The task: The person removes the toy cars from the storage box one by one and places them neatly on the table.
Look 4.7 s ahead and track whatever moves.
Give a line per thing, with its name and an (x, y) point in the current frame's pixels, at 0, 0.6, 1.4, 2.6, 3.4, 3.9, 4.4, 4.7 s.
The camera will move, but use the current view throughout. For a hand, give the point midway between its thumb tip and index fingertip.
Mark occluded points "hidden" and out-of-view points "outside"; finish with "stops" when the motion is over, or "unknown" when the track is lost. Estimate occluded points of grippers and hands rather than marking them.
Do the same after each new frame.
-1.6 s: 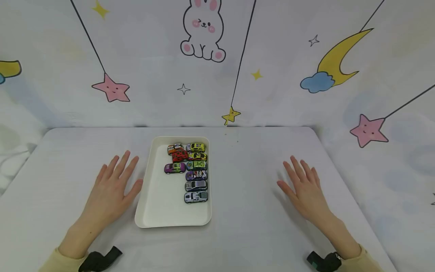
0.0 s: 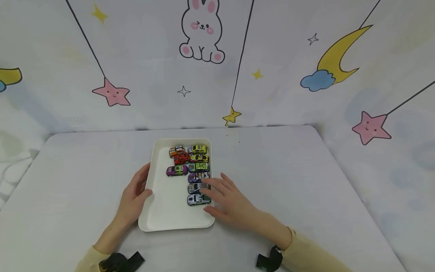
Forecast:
white and blue toy car: (198, 199) (198, 199) (198, 202) (225, 172) (233, 162) (233, 158) stops
right hand: (204, 201) (199, 204) (202, 202) (229, 175) (238, 164) (239, 159) stops

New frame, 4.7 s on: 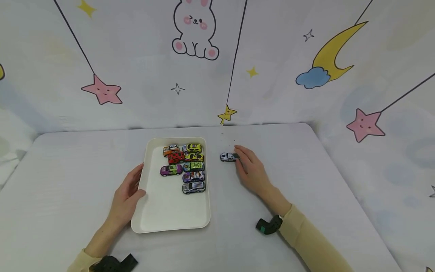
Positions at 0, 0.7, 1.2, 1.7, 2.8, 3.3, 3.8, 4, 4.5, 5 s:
right hand: (237, 156) (210, 178) (194, 195) (193, 194) (194, 195) (194, 195) (193, 193) (193, 192) (196, 187) (202, 182)

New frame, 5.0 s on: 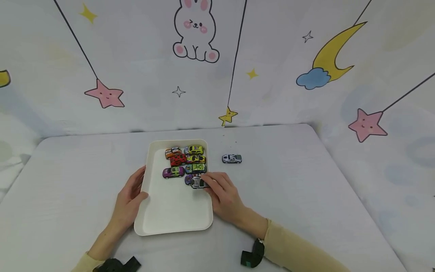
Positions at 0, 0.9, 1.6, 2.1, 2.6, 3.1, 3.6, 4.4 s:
silver toy car: (200, 183) (228, 173) (230, 171) (230, 169) stops
right hand: (203, 183) (230, 174) (233, 172) (235, 170) (236, 169) stops

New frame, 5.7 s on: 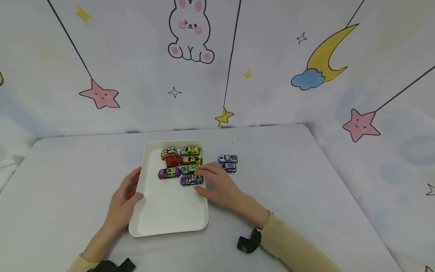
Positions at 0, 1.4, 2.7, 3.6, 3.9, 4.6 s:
purple and white toy car: (192, 180) (190, 180) (192, 177) (218, 177) (220, 179) (224, 177)
right hand: (196, 182) (194, 181) (196, 179) (221, 179) (224, 180) (228, 178)

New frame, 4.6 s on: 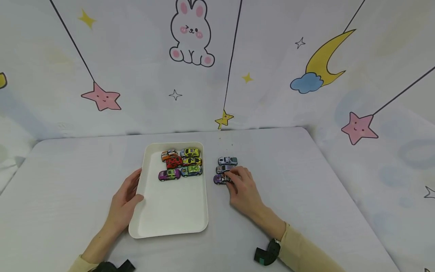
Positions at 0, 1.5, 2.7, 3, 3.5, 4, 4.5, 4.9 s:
green and blue toy car: (192, 171) (192, 171) (192, 171) (192, 171) (190, 172) (191, 175) (188, 174) (201, 170)
right hand: (228, 180) (227, 177) (192, 185) (191, 177) (192, 173) (190, 177) (188, 175) (202, 169)

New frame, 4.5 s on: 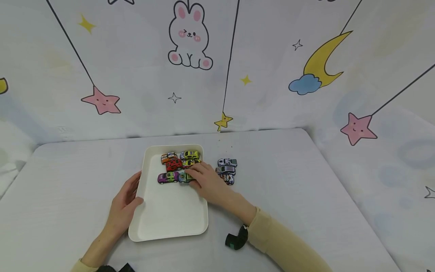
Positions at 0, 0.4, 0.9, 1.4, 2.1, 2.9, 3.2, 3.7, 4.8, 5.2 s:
green and blue toy car: (188, 176) (200, 172) (232, 158) (240, 157) (243, 157) stops
right hand: (188, 177) (201, 171) (234, 158) (241, 157) (248, 157) (249, 161) (249, 159) (245, 157) (192, 167) (194, 161)

